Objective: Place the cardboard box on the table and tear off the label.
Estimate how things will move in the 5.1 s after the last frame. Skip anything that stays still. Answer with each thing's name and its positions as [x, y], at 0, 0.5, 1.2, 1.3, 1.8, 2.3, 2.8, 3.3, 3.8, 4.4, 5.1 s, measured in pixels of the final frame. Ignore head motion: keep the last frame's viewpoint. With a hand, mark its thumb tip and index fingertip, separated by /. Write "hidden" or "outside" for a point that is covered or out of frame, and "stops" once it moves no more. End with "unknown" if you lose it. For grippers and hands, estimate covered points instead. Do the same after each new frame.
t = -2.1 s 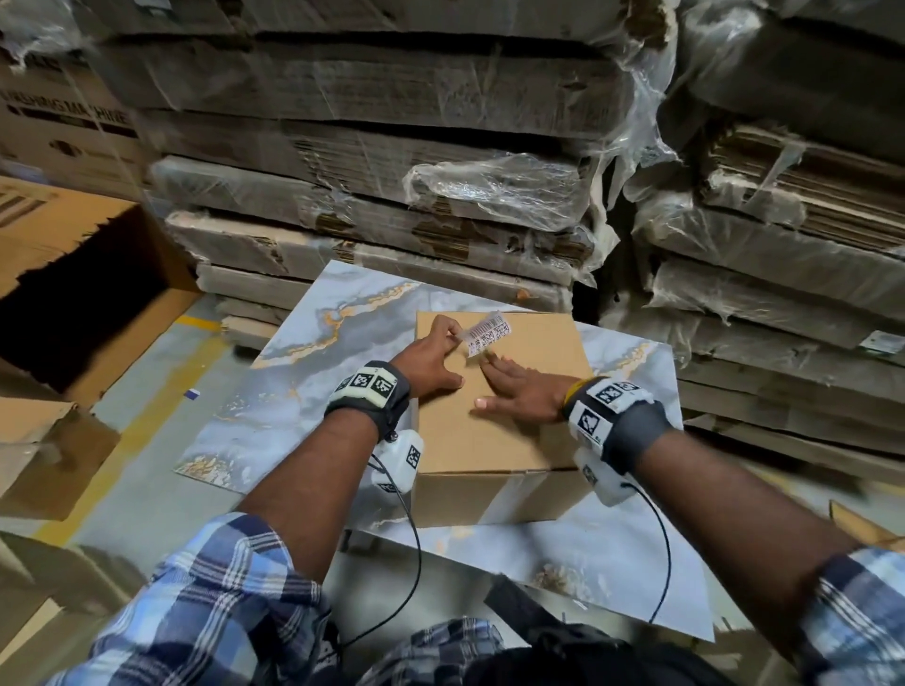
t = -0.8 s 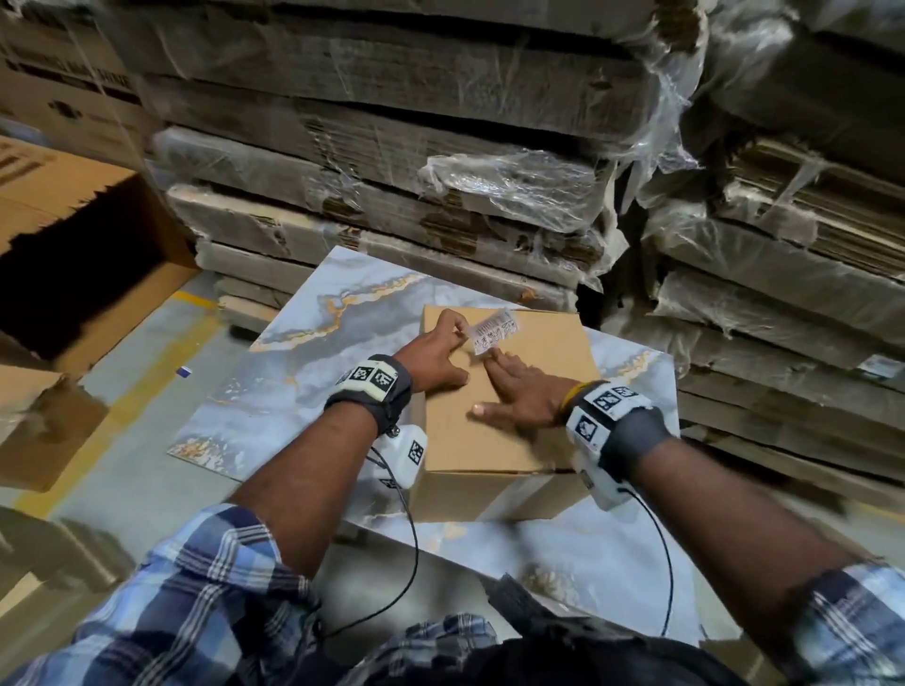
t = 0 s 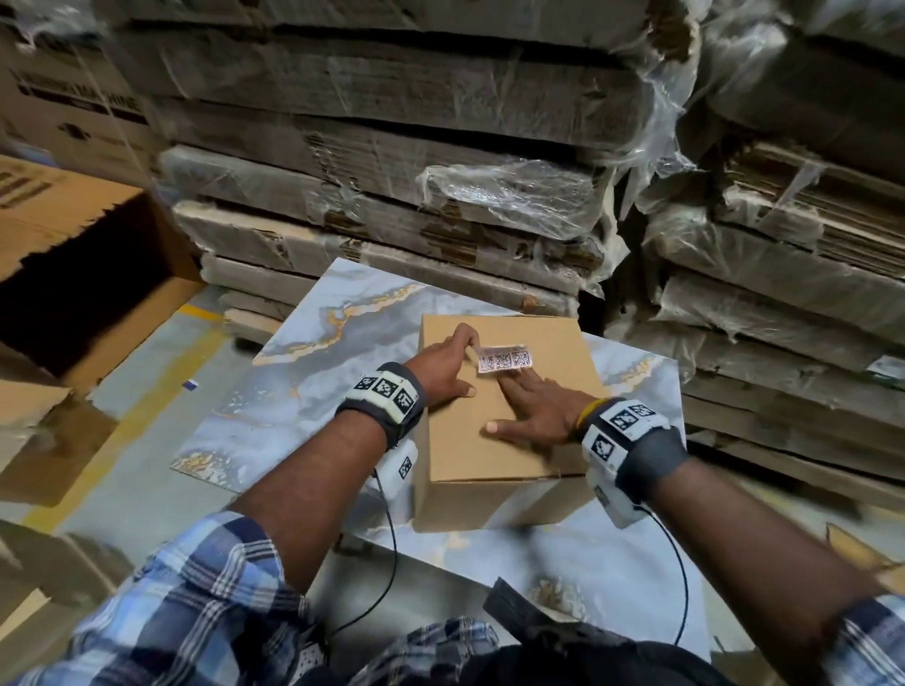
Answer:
white barcode label: [503, 359] [521, 326] [519, 325] [517, 328] [524, 330] [522, 327] [522, 325] [519, 333] stops
left hand: [472, 393]/[470, 349] [470, 396]/[490, 324] stops
right hand: [484, 429]/[493, 366] [477, 456]/[483, 388] [487, 419]/[496, 366] [477, 434]/[490, 370] [484, 466]/[486, 394] [495, 480]/[496, 405] [498, 452]/[504, 386] [495, 429]/[509, 369] [481, 429]/[495, 369] [489, 479]/[492, 403] [498, 421]/[510, 366]

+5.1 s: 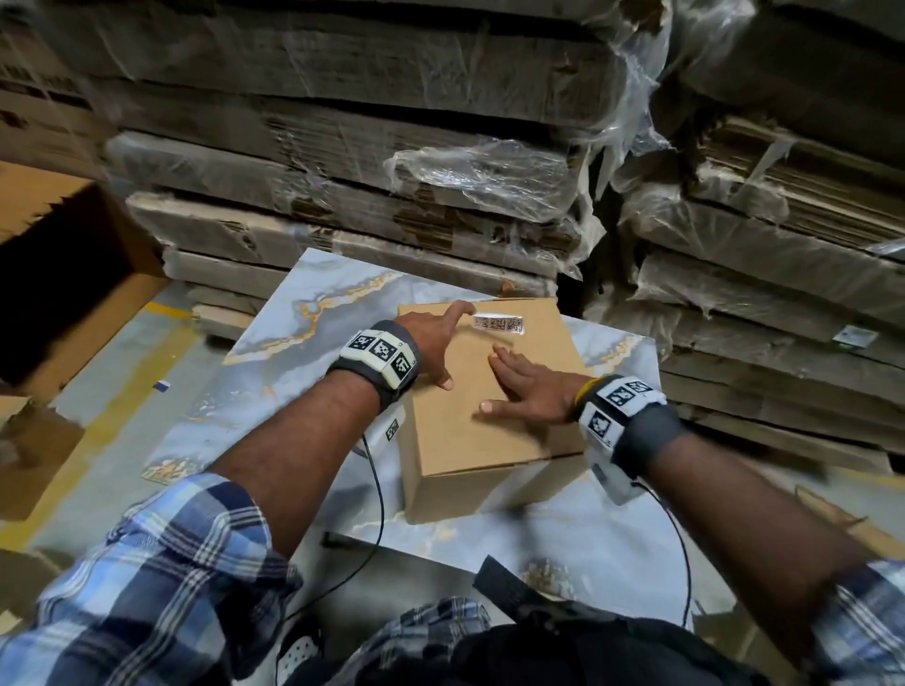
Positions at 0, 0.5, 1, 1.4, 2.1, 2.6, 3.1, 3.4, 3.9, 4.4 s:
right hand: [480, 413]/[491, 355] [469, 414]/[478, 360] [468, 434]/[474, 371] [474, 421]/[485, 361] [501, 454]/[491, 390] [498, 437]/[488, 381] [487, 416]/[489, 364] [483, 475]/[473, 405] [496, 456]/[488, 393] [496, 437]/[493, 377]

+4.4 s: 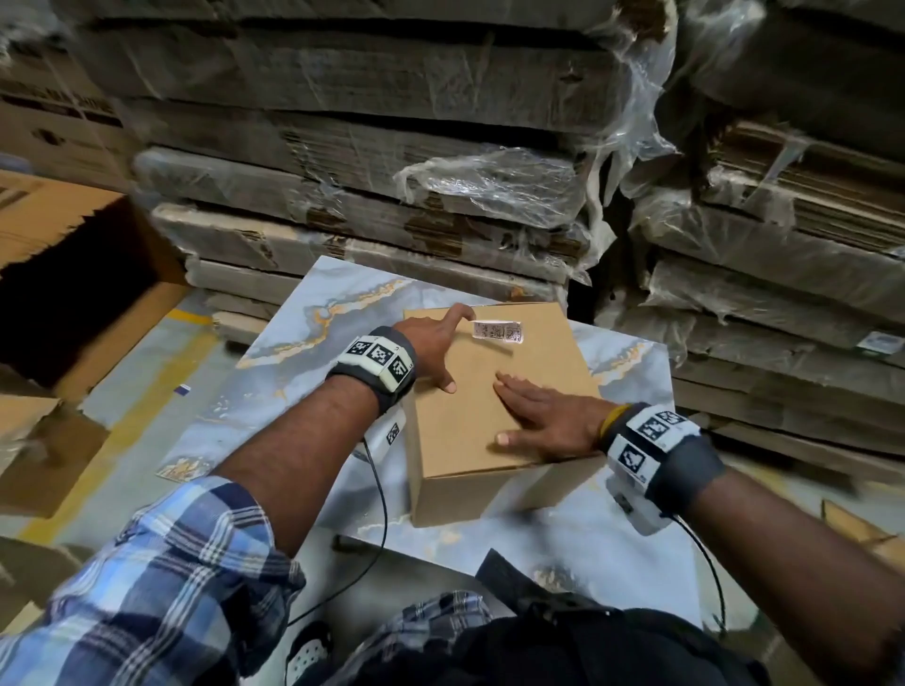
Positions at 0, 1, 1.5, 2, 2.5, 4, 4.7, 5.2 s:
brown cardboard box: [502, 410] [502, 410] [502, 410] [502, 410] [502, 410] [504, 406] [409, 417] [104, 562]
white barcode label: [498, 331] [496, 333] [498, 330] [497, 334] [495, 332] [484, 361] [384, 388] [41, 547]
left hand: [456, 388]/[469, 318] [456, 389]/[467, 319] [458, 389]/[468, 320] [456, 389]/[467, 320] [454, 391]/[465, 322] [461, 372]/[455, 381] [358, 411]/[354, 407] outside
right hand: [496, 441]/[496, 382] [479, 423]/[484, 369] [481, 436]/[480, 374] [473, 432]/[477, 368] [479, 474]/[464, 403] [530, 394]/[553, 353] [423, 422]/[443, 370] [105, 586]/[130, 498]

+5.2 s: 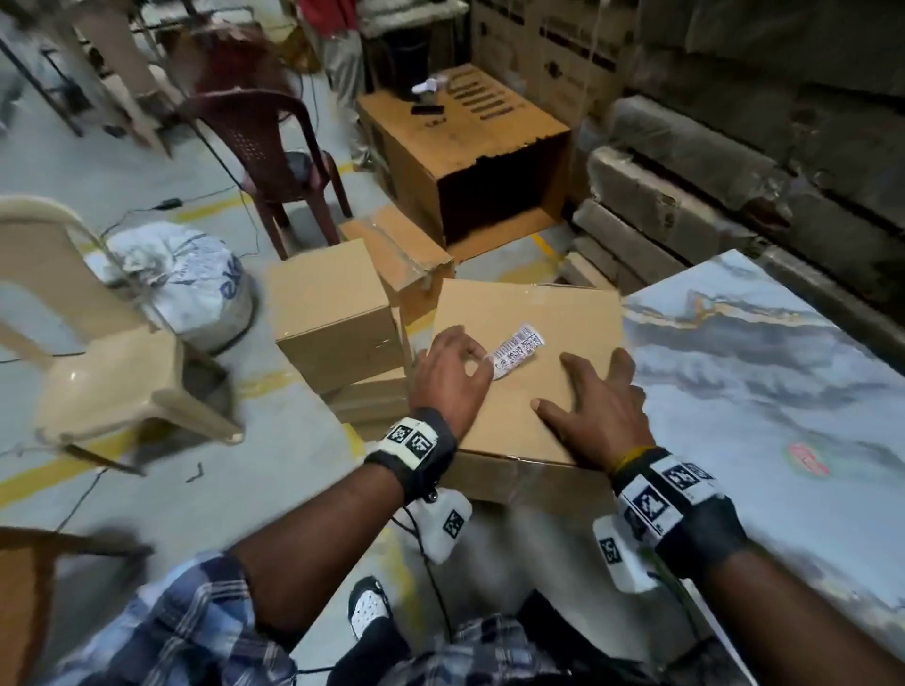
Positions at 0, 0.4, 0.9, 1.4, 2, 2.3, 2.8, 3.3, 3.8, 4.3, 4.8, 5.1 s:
brown cardboard box: [523, 385] [314, 367] [220, 239] [271, 210] [282, 225] stops
white barcode label: [515, 351] [329, 337] [241, 208] [272, 187] [292, 212] [346, 285] [429, 404] [461, 474] [479, 477] [481, 472] stops
left hand: [484, 361]/[481, 363] [264, 347]/[260, 350] [169, 217]/[167, 221] [227, 185]/[228, 189] [233, 212]/[231, 214] [289, 295]/[283, 298] [394, 400]/[392, 405] [445, 461]/[449, 468] [456, 468]/[459, 467] [454, 476]/[456, 472] stops
right hand: [532, 401]/[562, 357] [316, 376]/[345, 330] [224, 238]/[248, 202] [275, 202]/[295, 178] [248, 223]/[283, 212] [298, 294]/[313, 302] [414, 411]/[413, 414] [461, 471]/[463, 476] [473, 475]/[474, 478] [477, 472]/[475, 470] [476, 466]/[478, 469] [479, 463]/[479, 466]

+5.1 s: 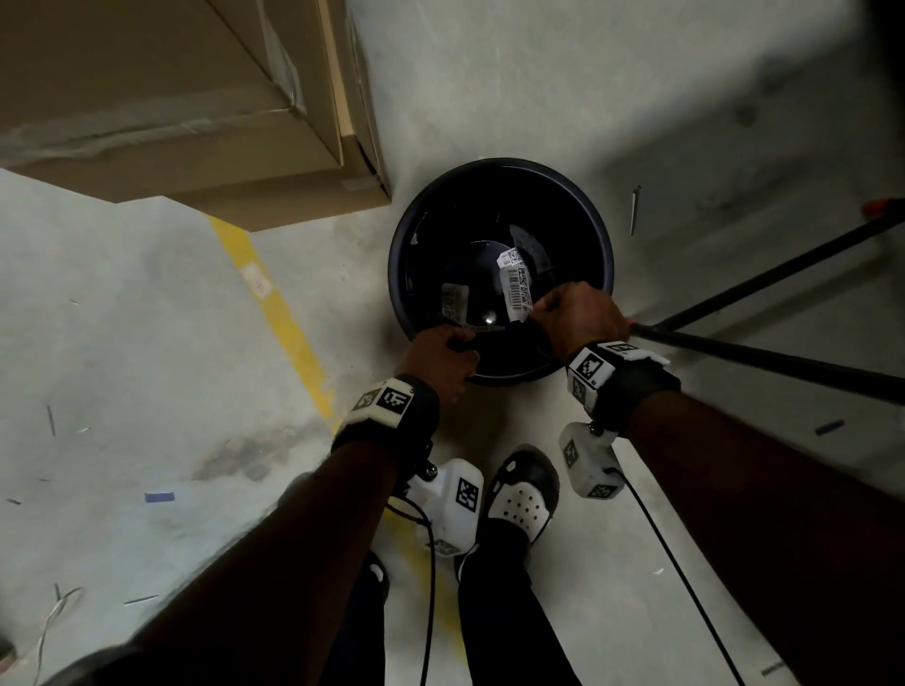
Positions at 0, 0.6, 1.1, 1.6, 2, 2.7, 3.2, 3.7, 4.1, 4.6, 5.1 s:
left hand: [473, 352]/[473, 333] [473, 359]/[472, 336] [475, 354]/[481, 340] [438, 478]/[473, 451] unknown
right hand: [530, 308]/[529, 311] [512, 306]/[531, 316] [514, 330]/[509, 338] [556, 520]/[557, 551] unknown

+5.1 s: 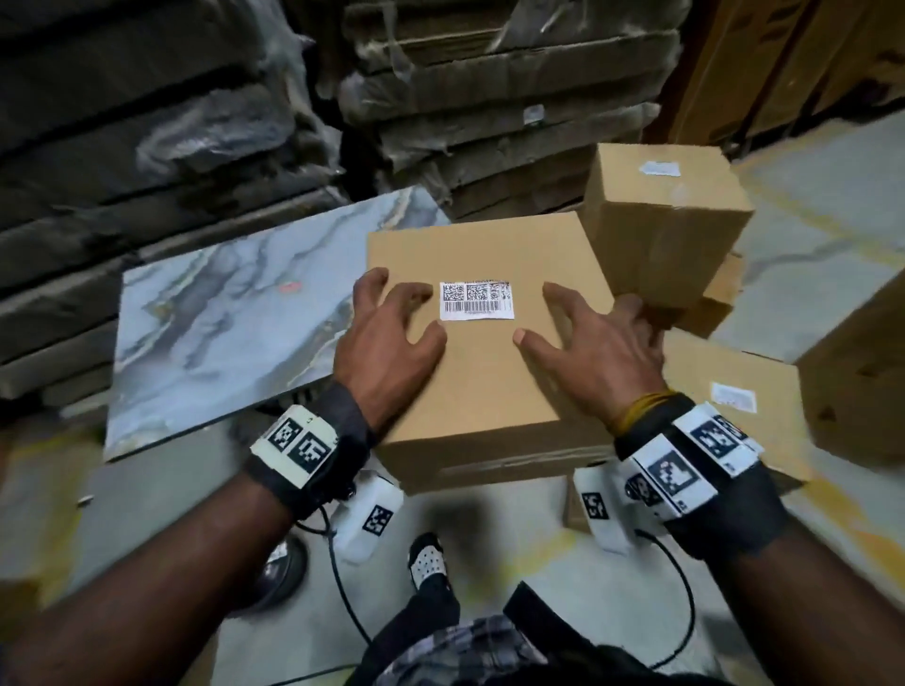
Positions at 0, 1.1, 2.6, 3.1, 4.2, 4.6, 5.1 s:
brown cardboard box with barcode label: [491, 344] [267, 257] stops
left hand: [432, 323]/[423, 289] [221, 243]/[217, 226] [239, 251]/[210, 225] stops
right hand: [518, 328]/[548, 285] [266, 236]/[290, 219] [255, 233]/[229, 228] stops

